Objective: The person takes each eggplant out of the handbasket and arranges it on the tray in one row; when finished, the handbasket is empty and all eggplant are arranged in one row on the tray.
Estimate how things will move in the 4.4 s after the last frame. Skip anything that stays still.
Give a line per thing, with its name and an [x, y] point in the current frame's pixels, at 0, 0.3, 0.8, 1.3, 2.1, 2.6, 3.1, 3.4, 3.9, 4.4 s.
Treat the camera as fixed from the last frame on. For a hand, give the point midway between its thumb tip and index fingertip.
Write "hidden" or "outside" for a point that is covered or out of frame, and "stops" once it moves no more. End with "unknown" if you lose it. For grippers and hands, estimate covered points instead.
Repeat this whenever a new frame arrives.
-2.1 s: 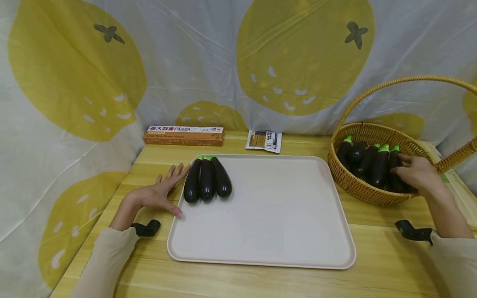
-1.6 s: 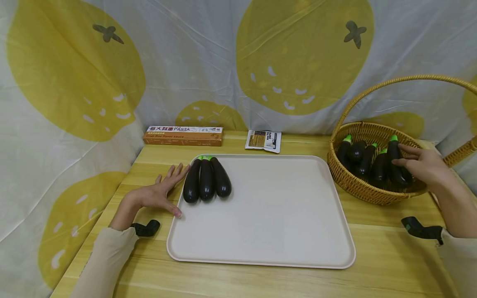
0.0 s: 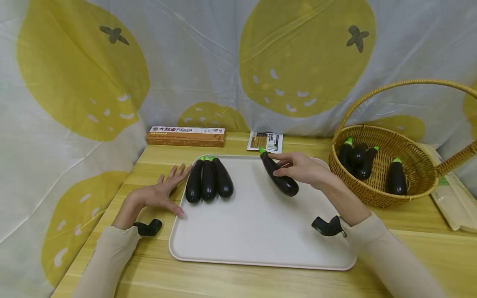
dark purple eggplant: [279, 175] [253, 175] [243, 175] [242, 175] [247, 175] [239, 182] stops
right hand: [266, 164] [241, 166] [231, 167] [230, 168] [237, 170] [232, 177] stops

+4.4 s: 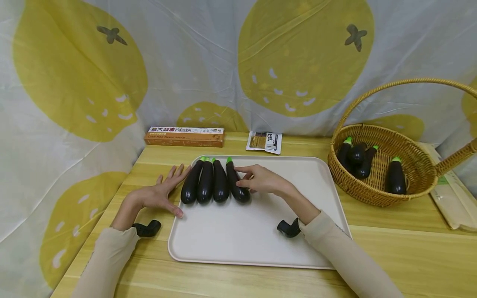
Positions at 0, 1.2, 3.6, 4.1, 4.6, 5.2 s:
dark purple eggplant: [236, 182] [252, 177] stops
dark purple eggplant: [395, 177] [395, 177] hidden [393, 174] [394, 163] [372, 167]
right hand: [230, 177] [334, 158] unknown

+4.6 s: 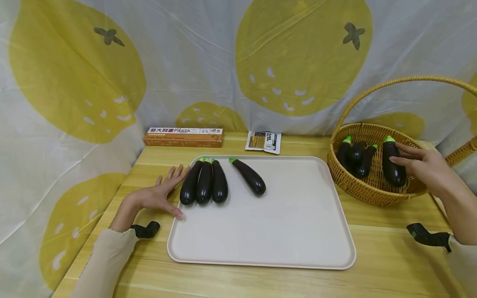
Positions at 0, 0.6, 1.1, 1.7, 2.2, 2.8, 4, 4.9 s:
dark purple eggplant: [393, 162] [370, 166] [296, 170] [258, 178] [250, 180] [249, 180] [250, 181] [256, 178]
right hand: [393, 149] [364, 153] [285, 159] [246, 170] [240, 172] [238, 170] [239, 171] [308, 144]

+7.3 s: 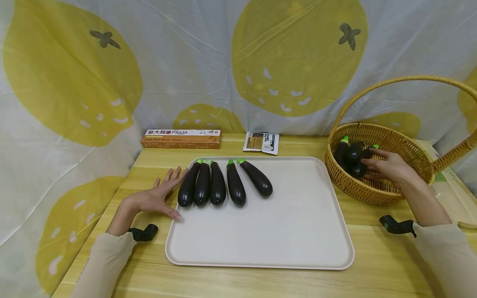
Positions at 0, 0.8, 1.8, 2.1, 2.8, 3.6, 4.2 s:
dark purple eggplant: [363, 163] [360, 164] [371, 160] [378, 158] [345, 166] [275, 173] [265, 180]
right hand: [365, 153] [362, 151] [375, 152] [380, 148] [345, 158] [270, 166] [259, 175]

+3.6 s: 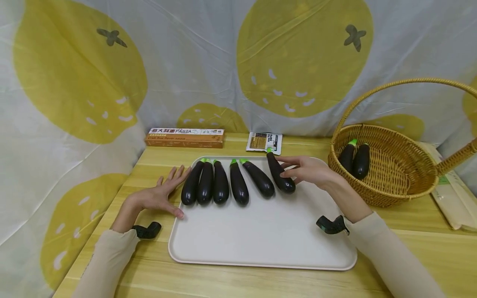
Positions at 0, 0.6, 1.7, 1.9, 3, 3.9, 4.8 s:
dark purple eggplant: [279, 173] [269, 180] [265, 179] [265, 180] stops
right hand: [274, 166] [262, 175] [258, 174] [258, 174] [258, 173] [261, 175] [349, 143]

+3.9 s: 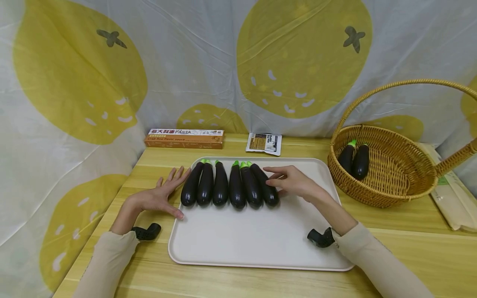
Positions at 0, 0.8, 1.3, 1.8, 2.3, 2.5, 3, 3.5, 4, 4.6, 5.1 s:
dark purple eggplant: [360, 162] [360, 162] [360, 162] [361, 163] [361, 163] [360, 163] [361, 162] [361, 163] [369, 159] [368, 167] [309, 177]
right hand: [261, 176] [349, 143] [368, 151] [362, 152] [360, 152] [358, 152] [359, 154] [358, 155] [369, 150] [368, 160] [307, 169]

